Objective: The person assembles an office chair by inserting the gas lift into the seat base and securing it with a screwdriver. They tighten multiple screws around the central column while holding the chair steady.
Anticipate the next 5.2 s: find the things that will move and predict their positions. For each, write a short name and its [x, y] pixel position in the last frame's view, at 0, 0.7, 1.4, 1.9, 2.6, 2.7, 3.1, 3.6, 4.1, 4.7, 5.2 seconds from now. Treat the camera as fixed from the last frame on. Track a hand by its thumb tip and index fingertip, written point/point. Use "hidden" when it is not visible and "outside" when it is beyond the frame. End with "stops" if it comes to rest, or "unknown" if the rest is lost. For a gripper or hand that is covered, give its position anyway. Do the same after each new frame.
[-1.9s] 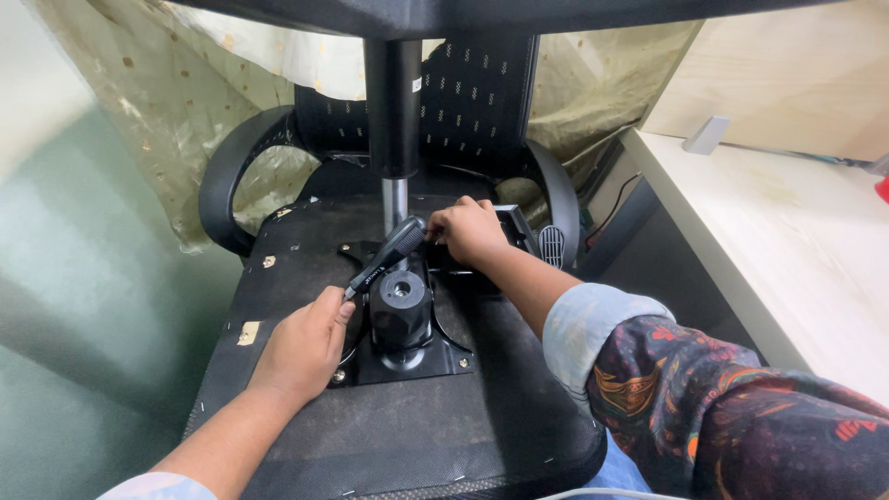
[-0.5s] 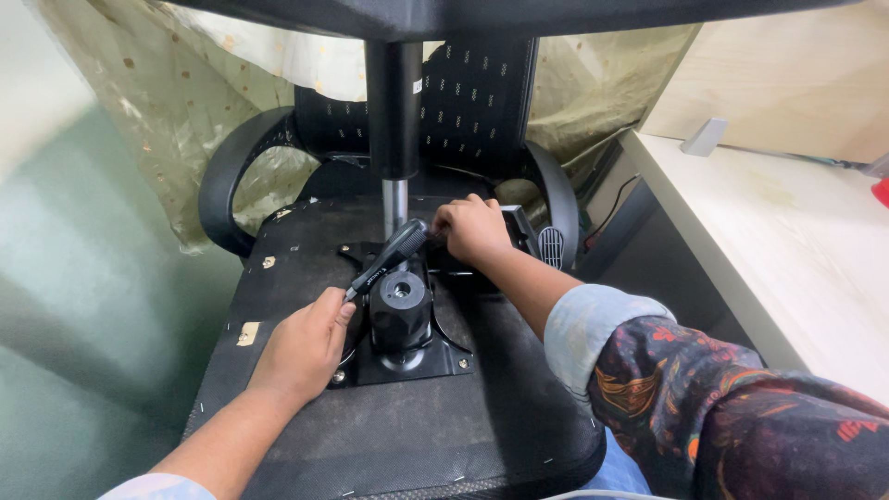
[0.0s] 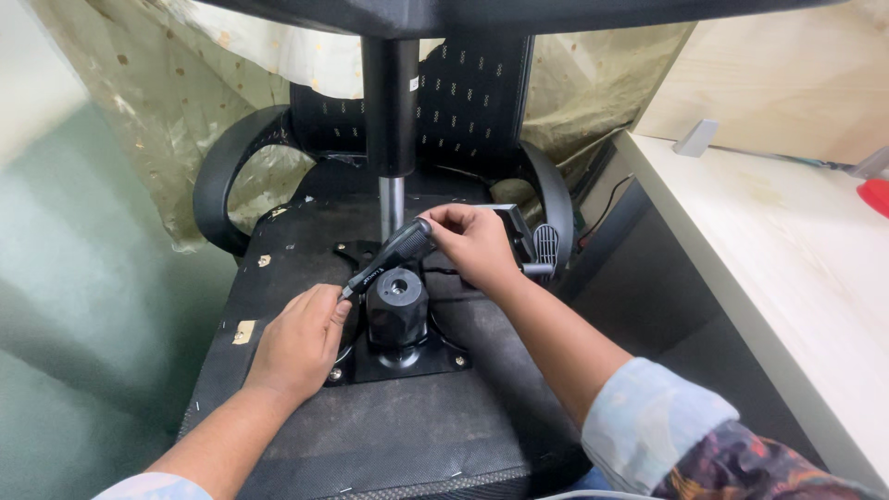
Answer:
black-handled screwdriver: [379, 264] [358, 267] [371, 265] [370, 264] [396, 234] [453, 205] [489, 182] [465, 204] [454, 195] [453, 191] [451, 188]
small silver screw: [422, 221] hidden hidden hidden hidden [343, 279] stops
left hand: [349, 301]/[335, 306] [349, 302]/[331, 282] [358, 294]/[354, 282] [355, 291]/[347, 292] [350, 285]/[340, 292] stops
right hand: [426, 226]/[422, 227] [370, 279]/[369, 265] [369, 280]/[358, 267] [378, 285]/[357, 271] [395, 195]/[389, 210] [465, 150]/[457, 170] [488, 146]/[497, 161] [460, 176]/[473, 190] [443, 186]/[464, 168] [390, 187]/[392, 176] [442, 177]/[464, 139]

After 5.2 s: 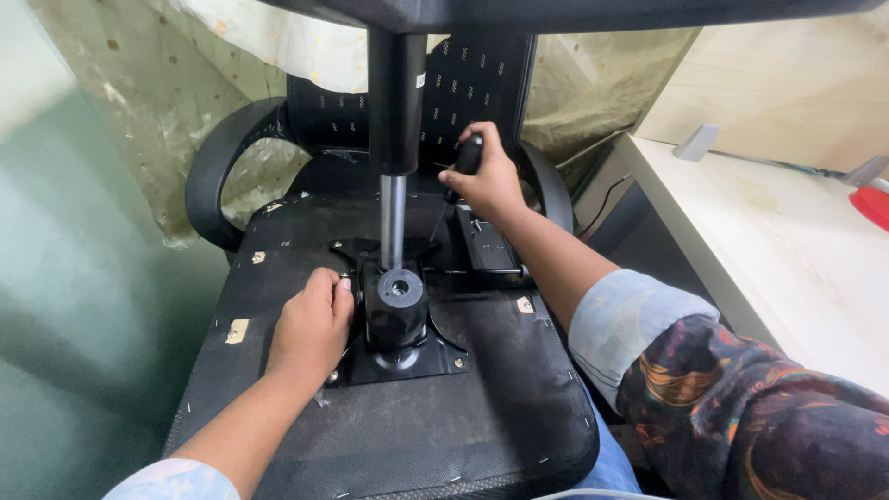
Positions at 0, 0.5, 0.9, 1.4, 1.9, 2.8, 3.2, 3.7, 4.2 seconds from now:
black-handled screwdriver: [453, 189] [424, 179] [419, 178] [441, 189] [415, 197] [344, 219] [326, 238] [285, 234] [308, 244]
small silver screw: [344, 276] [348, 277] [345, 277] [345, 278] [344, 279] [317, 268] [321, 266] [316, 262] [408, 228]
left hand: [344, 280]/[336, 287] [350, 283]/[339, 289] [347, 282]/[336, 286] [347, 283]/[336, 290] [346, 285]/[336, 288] [321, 273]/[325, 272] [322, 278]/[320, 264] [308, 277]/[308, 268] [345, 279]/[330, 275]
right hand: [444, 177]/[467, 140] [410, 182]/[418, 135] [402, 179]/[405, 134] [424, 192]/[434, 151] [392, 193]/[381, 174] [329, 231]/[337, 163] [303, 233]/[296, 175] [311, 271]/[304, 246] [418, 220]/[415, 210]

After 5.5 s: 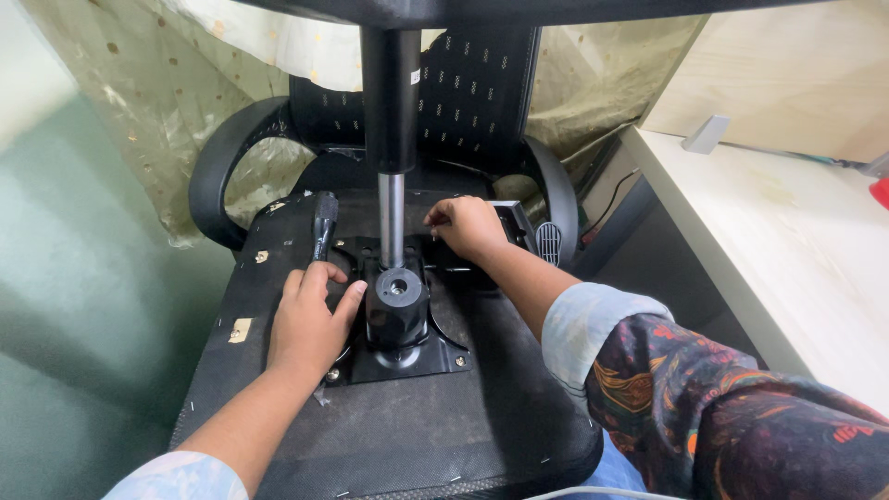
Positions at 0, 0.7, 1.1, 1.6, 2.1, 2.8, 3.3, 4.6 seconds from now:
black-handled screwdriver: [321, 246] [322, 246] [322, 245] [322, 245] [325, 244] [351, 255] [358, 258] [486, 191]
left hand: [361, 286]/[338, 280] [361, 288]/[338, 280] [361, 287]/[339, 279] [362, 288]/[339, 279] [361, 287]/[340, 280] [339, 284]/[328, 260] [352, 284]/[339, 260] [344, 282]/[338, 264]
right hand: [434, 233]/[430, 223] [428, 239]/[433, 231] [434, 236]/[437, 232] [428, 233]/[453, 234] [431, 236]/[449, 234] [421, 229]/[450, 230] [387, 215]/[373, 209] [521, 160]/[541, 138]

